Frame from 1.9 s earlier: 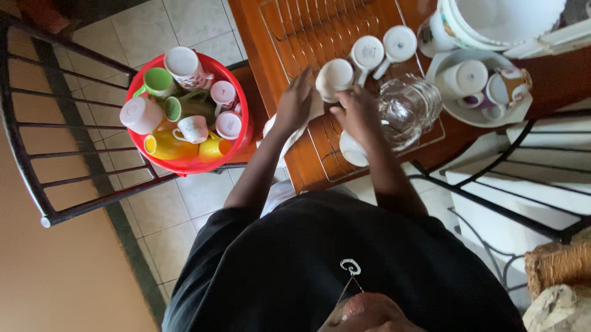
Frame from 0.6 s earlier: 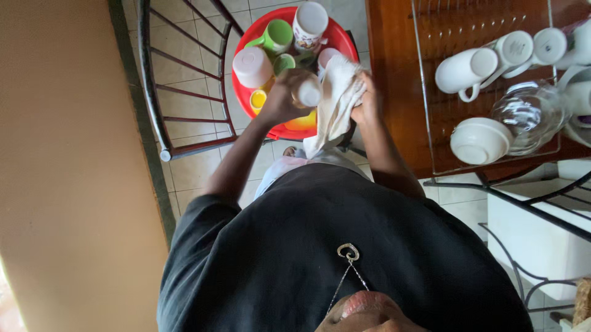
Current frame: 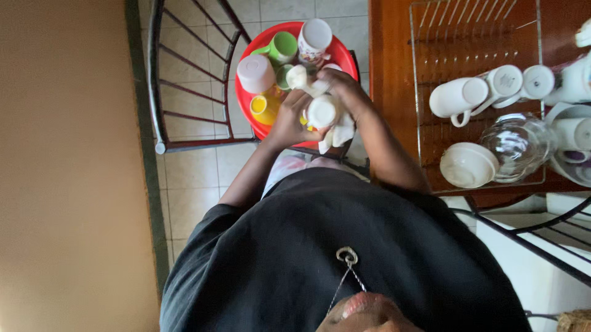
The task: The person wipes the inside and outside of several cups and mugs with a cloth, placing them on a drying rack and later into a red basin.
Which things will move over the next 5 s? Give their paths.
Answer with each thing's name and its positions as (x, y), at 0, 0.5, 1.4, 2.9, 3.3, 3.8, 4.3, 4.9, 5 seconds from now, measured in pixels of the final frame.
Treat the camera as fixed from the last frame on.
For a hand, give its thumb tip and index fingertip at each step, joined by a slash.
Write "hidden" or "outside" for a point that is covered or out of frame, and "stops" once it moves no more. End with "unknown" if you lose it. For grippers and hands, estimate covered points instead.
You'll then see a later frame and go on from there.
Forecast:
white dish cloth: (334, 124) (303, 93) (305, 91) (297, 75) (306, 120) (301, 119) stops
small white teacup: (321, 112) (294, 89) hidden (292, 99) (278, 86) (395, 134) (464, 166) (453, 161) (457, 158)
left hand: (322, 121)/(313, 84) (276, 67)/(301, 61) (312, 90)/(304, 62) (270, 86)/(300, 88) (291, 93)/(273, 80) (396, 149)/(402, 112) (456, 171)/(476, 150) (444, 168)/(461, 147) (448, 162)/(465, 146)
right hand: (320, 82)/(310, 73) (302, 110)/(308, 75) (336, 86)/(332, 57) (319, 77)/(301, 83) (309, 88)/(310, 74) (386, 144)/(415, 115) (454, 178)/(483, 152) (457, 166)/(475, 153) (458, 168)/(480, 150)

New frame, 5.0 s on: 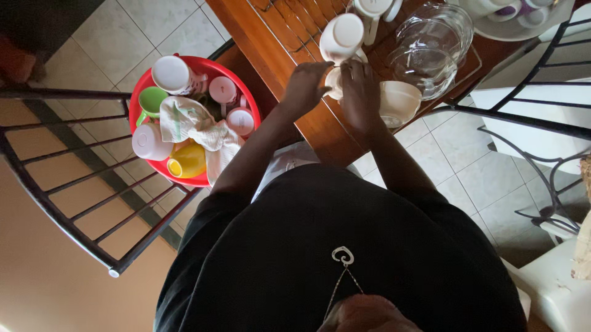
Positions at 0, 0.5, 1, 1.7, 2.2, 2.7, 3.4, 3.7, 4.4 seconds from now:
white dish cloth: (201, 129) (201, 129) (201, 115) (188, 130) (206, 137) (207, 154) (186, 160) (207, 174) (215, 153)
small white teacup: (334, 83) (311, 77) stops
pale pink plastic cup: (151, 142) (151, 142) (127, 120) (128, 119) (128, 118) (162, 115) (165, 117) (162, 123) (175, 120)
left hand: (327, 94)/(330, 68) (229, 113)/(216, 93) (147, 129)/(106, 124) (163, 131)/(131, 109) (96, 138)/(116, 107) (149, 135)/(143, 114) (125, 133)/(152, 110) (140, 132)/(136, 113) (142, 127)/(151, 110)
right hand: (339, 94)/(344, 65) (234, 121)/(218, 99) (192, 112)/(190, 101) (156, 119)/(147, 96) (194, 113)/(192, 101) (178, 151)/(169, 133) (169, 165)/(156, 140) (181, 165)/(157, 133) (165, 114)/(145, 100)

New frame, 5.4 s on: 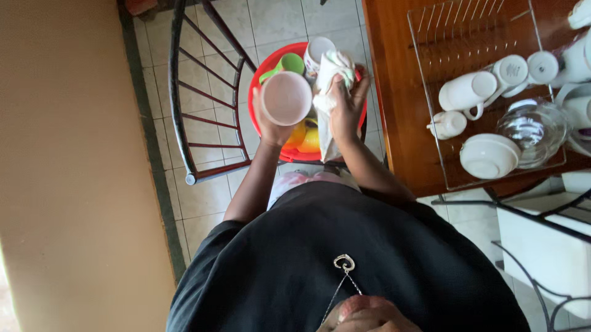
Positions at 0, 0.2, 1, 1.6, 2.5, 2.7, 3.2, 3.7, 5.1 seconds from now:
white dish cloth: (330, 97) (313, 108) (324, 137) (324, 137) (324, 137) (324, 137) (324, 137) (317, 118) (354, 136)
pale pink plastic cup: (285, 98) (293, 98) (322, 113) (451, 159) (463, 121) (458, 109) (514, 151) stops
white mug with colorful print: (319, 53) (319, 53) (319, 53) (319, 53) (319, 53) (319, 53) (319, 53) (319, 53) (369, 135)
left hand: (253, 89)/(282, 70) (267, 85)/(291, 75) (333, 122)/(306, 87) (431, 180)/(446, 132) (442, 144)/(453, 99) (443, 128)/(459, 85) (426, 130)/(430, 99) (322, 115)/(293, 101) (348, 135)/(340, 126)
right hand: (335, 82)/(344, 69) (288, 117)/(297, 89) (340, 109)/(337, 95) (431, 183)/(477, 149) (439, 141)/(469, 105) (443, 129)/(461, 88) (427, 134)/(439, 106) (350, 137)/(351, 119) (359, 137)/(368, 113)

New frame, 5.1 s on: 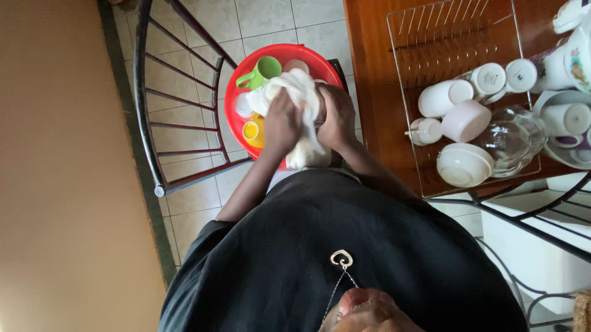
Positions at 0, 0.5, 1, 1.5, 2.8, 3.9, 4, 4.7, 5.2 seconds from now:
white dish cloth: (297, 103) (297, 109) (279, 120) (275, 112) (300, 152) (299, 154) (300, 154) (304, 148) (296, 158)
white mug with colorful print: (319, 106) (321, 113) (331, 94) (334, 87) (290, 113) (281, 91) (279, 88) (294, 96) (290, 104)
left hand: (305, 112)/(297, 103) (303, 130)/(300, 120) (258, 103)/(266, 91) (270, 116)/(276, 100) (275, 102)/(291, 100) (294, 91)/(262, 72) (294, 91)/(257, 65) (299, 100)/(292, 79) (285, 92)/(293, 87)
right hand: (314, 113)/(320, 86) (294, 129)/(315, 87) (349, 97)/(333, 79) (358, 85)/(328, 79) (296, 102)/(292, 108) (288, 121)/(276, 99) (287, 119)/(277, 98) (303, 117)/(298, 101) (294, 131)/(289, 110)

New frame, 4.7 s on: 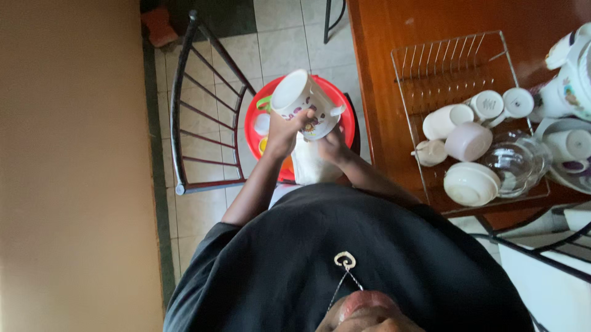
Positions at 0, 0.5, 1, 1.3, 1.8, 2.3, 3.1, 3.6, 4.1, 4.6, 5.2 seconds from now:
white dish cloth: (312, 161) (304, 172) (309, 161) (315, 154) (332, 141) (310, 169) (294, 140) (294, 140) (294, 140) (294, 140) (314, 147)
white mug with colorful print: (306, 104) (302, 113) (303, 119) (295, 113) (276, 125) (288, 124) (337, 122) (438, 83) (426, 81) (412, 82) (412, 82)
left hand: (310, 110)/(305, 92) (297, 104)/(306, 101) (300, 111)/(300, 109) (277, 107)/(289, 99) (249, 112)/(276, 107) (295, 126)/(284, 116) (353, 138)/(325, 100) (440, 106)/(438, 64) (432, 97)/(418, 61) (361, 126)/(358, 101) (269, 116)/(260, 99)
right hand: (313, 128)/(309, 114) (303, 143)/(300, 123) (315, 128)/(304, 122) (329, 126)/(312, 123) (330, 135)/(321, 126) (286, 157)/(286, 146) (350, 143)/(372, 117) (434, 104)/(462, 78) (433, 94)/(448, 71) (371, 109)/(381, 86) (326, 124)/(323, 126)

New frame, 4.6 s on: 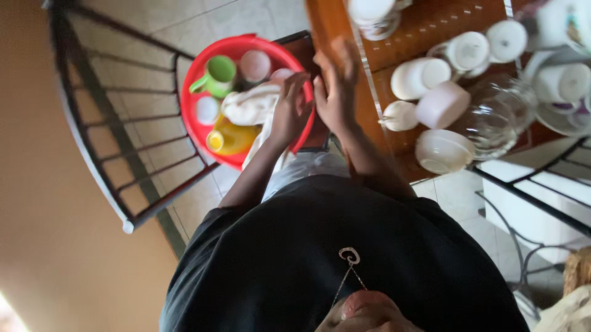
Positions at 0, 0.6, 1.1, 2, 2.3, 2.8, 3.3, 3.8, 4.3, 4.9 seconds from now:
white dish cloth: (254, 109) (277, 120) (278, 129) (271, 111) (277, 130) (298, 114) (288, 105) (268, 158) (264, 163) (262, 167)
green mug with white flowers: (218, 76) (218, 76) (230, 83) (224, 130) (237, 139) (256, 162) (196, 114) (231, 118) (230, 123) (207, 158)
left hand: (313, 101)/(303, 73) (214, 99)/(198, 81) (218, 88)/(216, 82) (225, 144)/(213, 131) (220, 141)/(209, 127) (232, 147)/(236, 135) (211, 117)/(214, 115) (197, 122)/(200, 113) (192, 122)/(206, 105) (186, 167)/(189, 117)
right hand: (320, 80)/(323, 54) (280, 97)/(279, 99) (292, 103)/(285, 100) (276, 100)/(268, 97) (279, 97)/(271, 83) (287, 111)/(286, 104) (285, 106)/(274, 95) (239, 131)/(231, 121) (239, 147)/(230, 131) (255, 151)/(240, 148)

